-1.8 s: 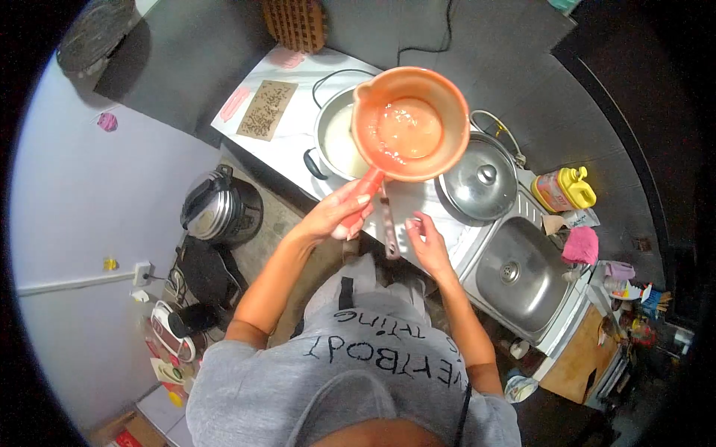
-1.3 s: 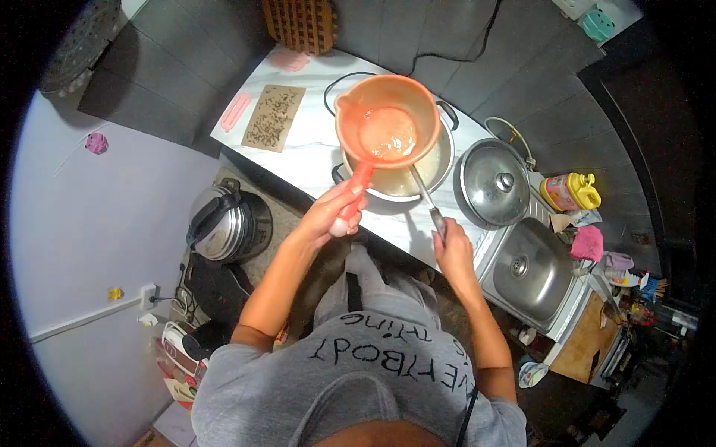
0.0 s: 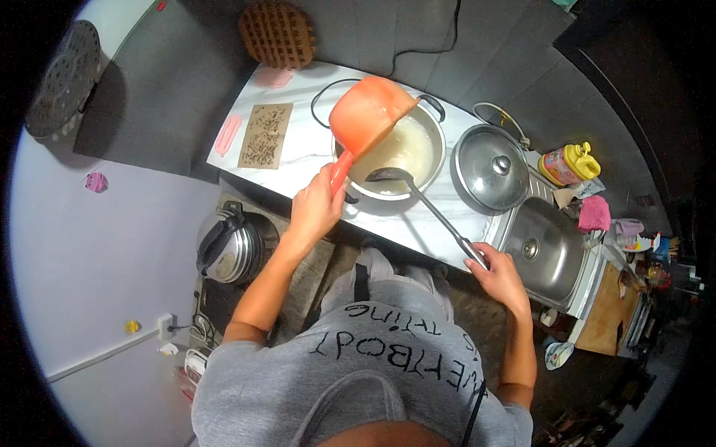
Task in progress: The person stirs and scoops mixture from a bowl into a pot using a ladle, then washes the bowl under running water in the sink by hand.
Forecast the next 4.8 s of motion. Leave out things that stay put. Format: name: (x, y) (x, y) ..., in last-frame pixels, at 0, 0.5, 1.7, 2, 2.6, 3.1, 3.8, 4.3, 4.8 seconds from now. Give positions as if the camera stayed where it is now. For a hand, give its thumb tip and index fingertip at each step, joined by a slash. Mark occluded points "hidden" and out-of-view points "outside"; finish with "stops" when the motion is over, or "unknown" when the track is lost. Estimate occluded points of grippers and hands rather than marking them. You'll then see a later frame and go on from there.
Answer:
orange plastic scoop bowl with handle: (369, 116) (388, 120) (316, 123) (309, 121) (479, 162) (565, 252) (570, 259) stops
long-handled metal ladle: (428, 205) (425, 200) (419, 183) (429, 159) (429, 214) (426, 200) stops
bright pink cloth: (595, 213) (595, 213) (595, 213) (595, 213) (595, 213) (595, 213) (595, 213) (592, 211) (648, 255)
left hand: (342, 187)/(333, 167) (340, 190)/(333, 163) (321, 193)/(323, 189) (317, 192)/(321, 184) (453, 234)/(446, 222) (551, 286)/(542, 286) (560, 286)/(554, 287) stops
right hand: (469, 262)/(474, 248) (459, 250)/(465, 240) (454, 209)/(438, 221) (453, 220)/(445, 225) (444, 250)/(453, 232) (566, 253)/(562, 250) (592, 217)/(590, 210) (587, 199)/(581, 193) (640, 241)/(634, 233)

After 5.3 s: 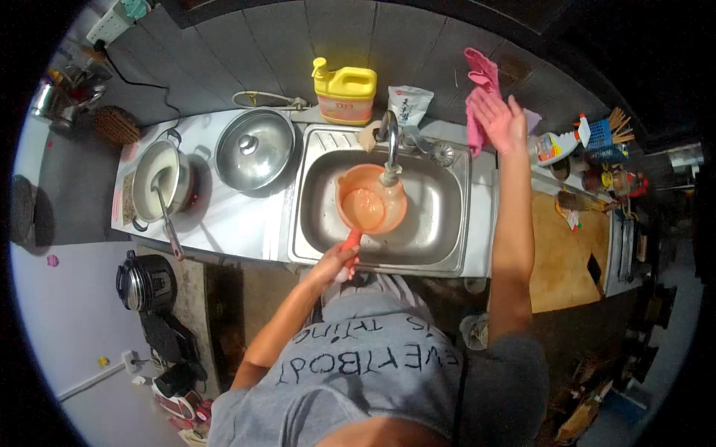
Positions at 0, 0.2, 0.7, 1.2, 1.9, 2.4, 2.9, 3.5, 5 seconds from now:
orange plastic scoop bowl with handle: (370, 201) (368, 202) (369, 202) (369, 205) (375, 200) (388, 208) (393, 212) (388, 212) (361, 216)
bright pink cloth: (481, 95) (474, 108) stops
left hand: (357, 247)/(357, 250) (356, 247)/(355, 249) (358, 248)/(357, 251) (356, 251)/(355, 249) (359, 248)/(355, 238) (375, 256)/(376, 248) (381, 259)/(381, 255) (368, 255)/(368, 250) (361, 257)/(360, 258)
right hand: (504, 95)/(487, 92) (487, 102)/(482, 95) (437, 109)/(439, 110) (408, 145)/(411, 138) (391, 214)/(382, 202) (372, 187)/(369, 191) (385, 183)/(381, 187) (401, 225)/(397, 226) (373, 218)/(372, 210)

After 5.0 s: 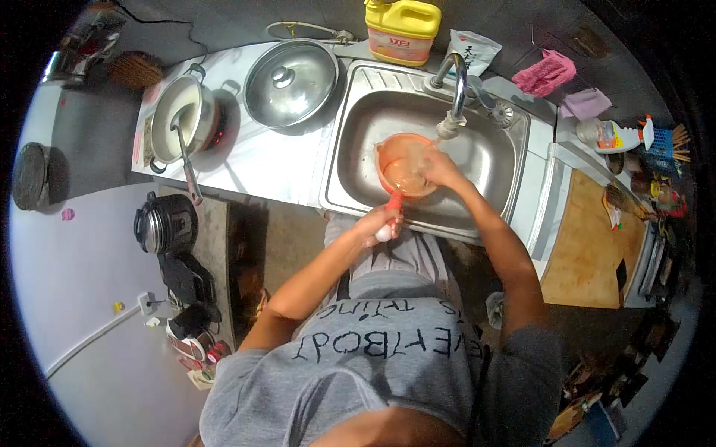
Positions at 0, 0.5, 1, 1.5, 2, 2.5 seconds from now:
orange plastic scoop bowl with handle: (407, 167) (416, 178) (426, 160) (422, 162) (427, 171) (435, 178)
left hand: (402, 213)/(400, 213) (395, 203)/(402, 209) (408, 214)/(406, 212) (404, 210)/(403, 207) (419, 219)/(418, 216) (414, 224)/(413, 222)
right hand: (420, 171)/(418, 161) (429, 152)/(433, 139) (409, 179)/(406, 169) (416, 178)/(416, 175) (424, 146)/(420, 148) (430, 164)/(427, 156)

